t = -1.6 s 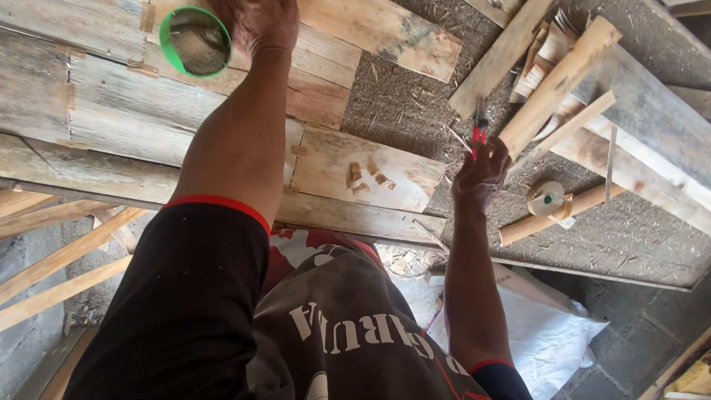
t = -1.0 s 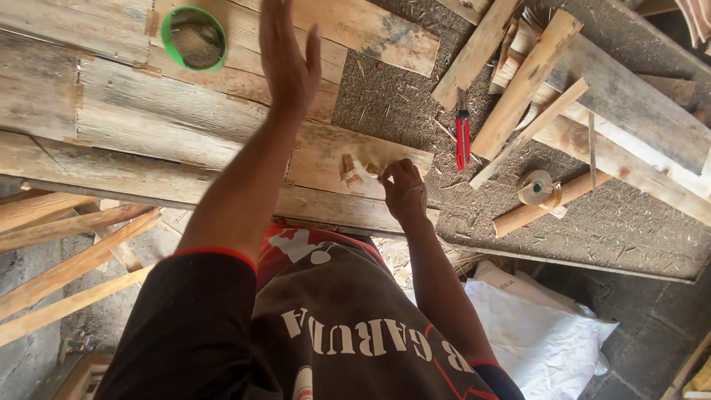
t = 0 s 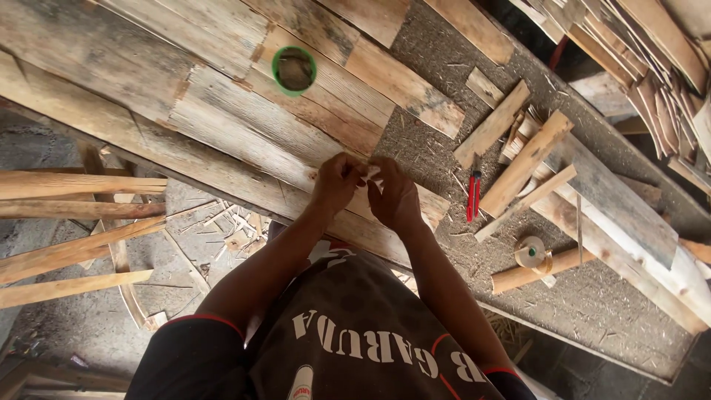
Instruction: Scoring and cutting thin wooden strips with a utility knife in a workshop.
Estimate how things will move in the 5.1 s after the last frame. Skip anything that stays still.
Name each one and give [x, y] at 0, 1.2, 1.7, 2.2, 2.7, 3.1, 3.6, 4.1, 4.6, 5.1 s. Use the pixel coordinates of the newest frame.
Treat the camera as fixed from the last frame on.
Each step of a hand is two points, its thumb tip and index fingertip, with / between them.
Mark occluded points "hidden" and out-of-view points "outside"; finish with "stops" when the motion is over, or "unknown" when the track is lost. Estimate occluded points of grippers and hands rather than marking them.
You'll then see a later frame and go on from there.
small brown tape piece: [370, 172] [308, 63] [319, 74] [320, 67] [308, 72] [309, 71] [307, 73] [337, 67] [378, 98] [383, 84]
left hand: [363, 167]/[362, 170] [298, 60]/[292, 55] [310, 66]/[270, 67] [288, 58]/[267, 58] [301, 66]/[288, 46] [299, 64]/[284, 41] [293, 64]/[273, 38] [310, 38]/[296, 9] [339, 19]/outside [343, 23]/[354, 4]
right hand: [369, 179]/[372, 165] [309, 64]/[319, 60] [319, 70]/[330, 60] [327, 66]/[341, 57] [319, 67]/[331, 56] [309, 70]/[334, 63] [328, 63]/[336, 57] [342, 62]/[342, 67] [382, 95]/[385, 99] [385, 79]/[389, 81]

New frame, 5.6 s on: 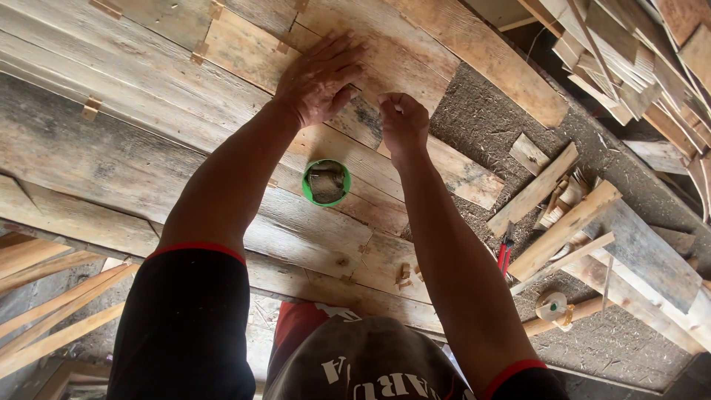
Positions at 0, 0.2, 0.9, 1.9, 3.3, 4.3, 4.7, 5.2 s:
small brown tape piece: [372, 100] [364, 91] [358, 88] [355, 83] [348, 81] [346, 82] [345, 90] [345, 90]
left hand: [353, 91]/[362, 70] [350, 95]/[358, 70] [348, 76]/[354, 65] [350, 76]/[351, 71] [337, 65]/[346, 67] [334, 67]/[348, 61] [333, 67]/[347, 63] [327, 66]/[344, 59]
right hand: [381, 98]/[380, 103] [373, 89]/[370, 95] [367, 85]/[364, 100] [369, 125]/[356, 82] [365, 121]/[350, 75] [352, 119]/[350, 72] [350, 126]/[362, 89] [337, 121]/[350, 82]

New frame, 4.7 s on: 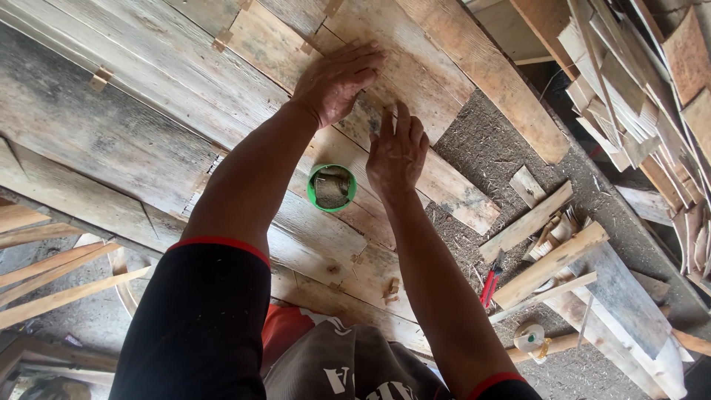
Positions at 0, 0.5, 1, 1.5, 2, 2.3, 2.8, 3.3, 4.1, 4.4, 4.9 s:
left hand: [360, 76]/[376, 74] [354, 74]/[373, 70] [356, 76]/[372, 73] [355, 73]/[377, 71] [355, 72]/[368, 66] [350, 70]/[365, 67] [331, 87]/[351, 75] [298, 271]/[289, 260] [346, 307]/[345, 296] [355, 314]/[355, 301] [355, 325]/[354, 311]
right hand: [370, 136]/[387, 102] [358, 130]/[376, 93] [346, 127]/[375, 87] [405, 180]/[440, 156] [441, 278]/[474, 264] [449, 292]/[481, 283] [449, 298]/[478, 289] [434, 271]/[439, 261] [432, 271]/[431, 264] [437, 273]/[432, 265] [425, 273]/[428, 265]

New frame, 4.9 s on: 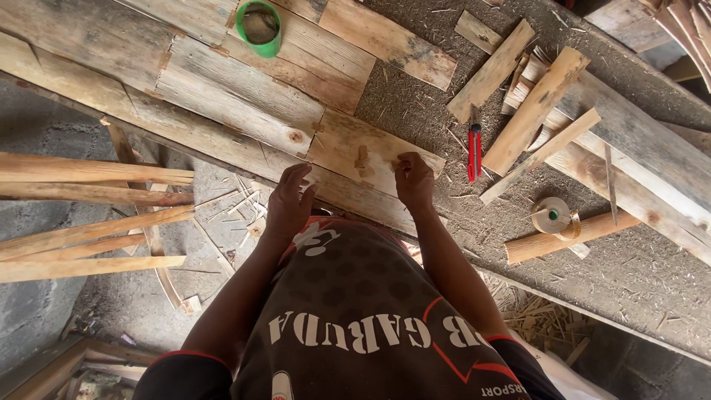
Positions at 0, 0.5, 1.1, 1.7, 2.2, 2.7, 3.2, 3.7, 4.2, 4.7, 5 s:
small brown tape piece: [397, 164] [401, 164] [343, 109] [285, 45] [270, 7] outside outside [278, 1] outside outside outside
left hand: [314, 186]/[308, 166] [333, 177]/[331, 168] [348, 119]/[349, 119] [290, 57]/[289, 50] [280, 23]/[276, 21] [265, 1]/outside [287, 9]/[263, 14] [289, 15]/[267, 21] [279, 12]/[260, 13] [275, 10]/outside [280, 11]/outside
right hand: [397, 165]/[400, 157] [402, 160]/[403, 157] [349, 115]/[348, 109] [303, 68]/[305, 67] [297, 30]/[297, 30] [298, 17]/[313, 3] [293, 15]/[310, 6] [294, 21]/[310, 14] [299, 17]/[312, 5] [286, 14]/outside [294, 13]/outside

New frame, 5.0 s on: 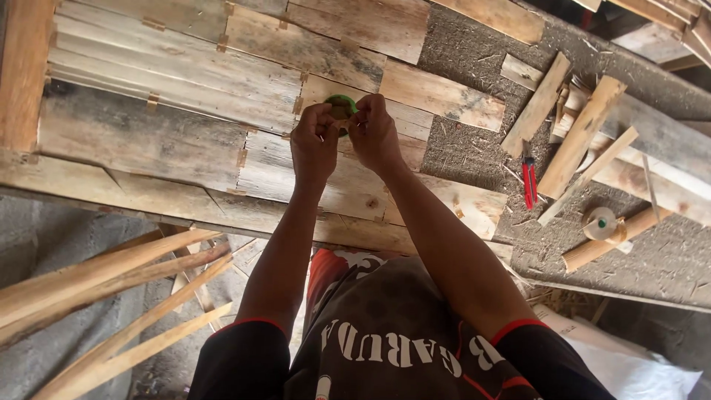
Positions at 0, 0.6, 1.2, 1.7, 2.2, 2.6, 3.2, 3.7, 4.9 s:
small brown tape piece: [343, 122] [340, 127] [338, 123] [345, 122] [401, 104] [406, 89] [412, 77] [404, 39] [391, 57]
left hand: [339, 124]/[331, 107] [340, 126]/[321, 114] [333, 125]/[319, 115] [340, 124]/[322, 114] [370, 101]/[370, 94] [399, 123]/[391, 92] [402, 99]/[392, 68] [405, 101]/[393, 69] [402, 103]/[391, 78]
right hand: [352, 121]/[363, 105] [367, 120]/[372, 106] [341, 121]/[357, 113] [353, 117]/[354, 118] [410, 96]/[410, 101] [413, 81]/[415, 83] [415, 76]/[416, 78] [407, 36]/[407, 38] [394, 54]/[396, 57]

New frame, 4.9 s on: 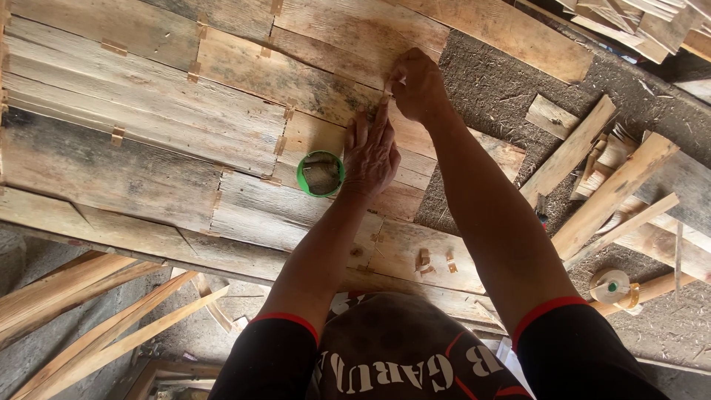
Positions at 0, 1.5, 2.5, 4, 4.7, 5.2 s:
left hand: [393, 145]/[383, 116] [392, 142]/[381, 112] [390, 139]/[377, 103] stops
right hand: [391, 86]/[393, 91] [384, 87]/[406, 68] [380, 97]/[401, 58] [379, 87]/[404, 65] [385, 79]/[403, 63] [380, 94]/[405, 57]

